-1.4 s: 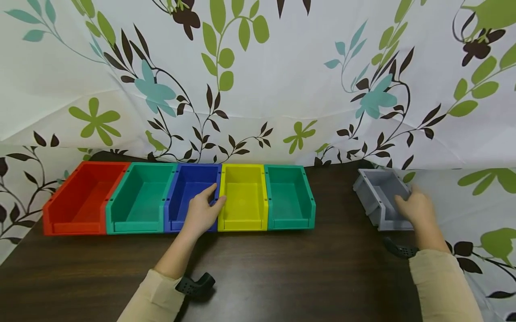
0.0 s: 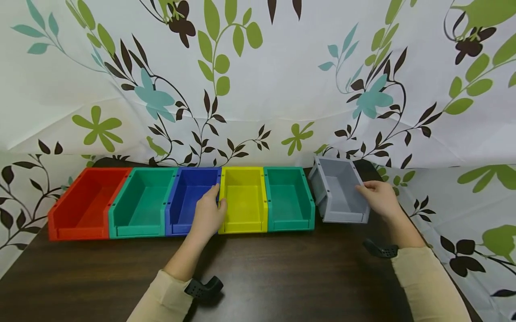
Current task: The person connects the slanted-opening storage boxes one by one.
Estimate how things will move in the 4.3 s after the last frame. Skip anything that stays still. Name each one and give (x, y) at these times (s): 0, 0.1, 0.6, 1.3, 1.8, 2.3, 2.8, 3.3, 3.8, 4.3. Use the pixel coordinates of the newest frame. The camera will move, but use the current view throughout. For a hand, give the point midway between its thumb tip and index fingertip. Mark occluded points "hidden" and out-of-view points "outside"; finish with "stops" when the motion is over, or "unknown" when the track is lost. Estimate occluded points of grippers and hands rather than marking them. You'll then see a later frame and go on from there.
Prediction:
left hand: (219, 192) (224, 191) (266, 192) stops
right hand: (361, 188) (359, 187) (358, 183) (359, 181) (358, 182) (356, 183) (336, 176) (318, 180) stops

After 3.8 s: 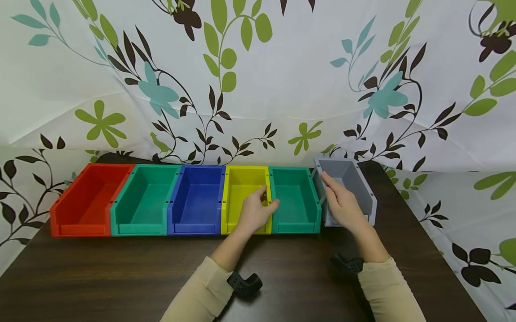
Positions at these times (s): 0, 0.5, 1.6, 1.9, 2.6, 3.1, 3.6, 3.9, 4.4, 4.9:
gray storage bin: (344, 192) (344, 193) (342, 194) (342, 196) (340, 197) (339, 200) (339, 200) (339, 200) (345, 199) (360, 197)
row of five connected colored bins: (192, 199) (192, 199) (192, 199) (192, 199) (192, 199) (192, 199) (192, 199) (192, 199) (199, 200) (220, 197)
left hand: (270, 194) (271, 193) (270, 193) (270, 193) (270, 193) (270, 193) (253, 187) (195, 186) (174, 194) (195, 191)
right hand: (324, 181) (323, 182) (321, 184) (321, 185) (319, 186) (317, 190) (312, 197) (313, 197) (320, 196) (337, 192)

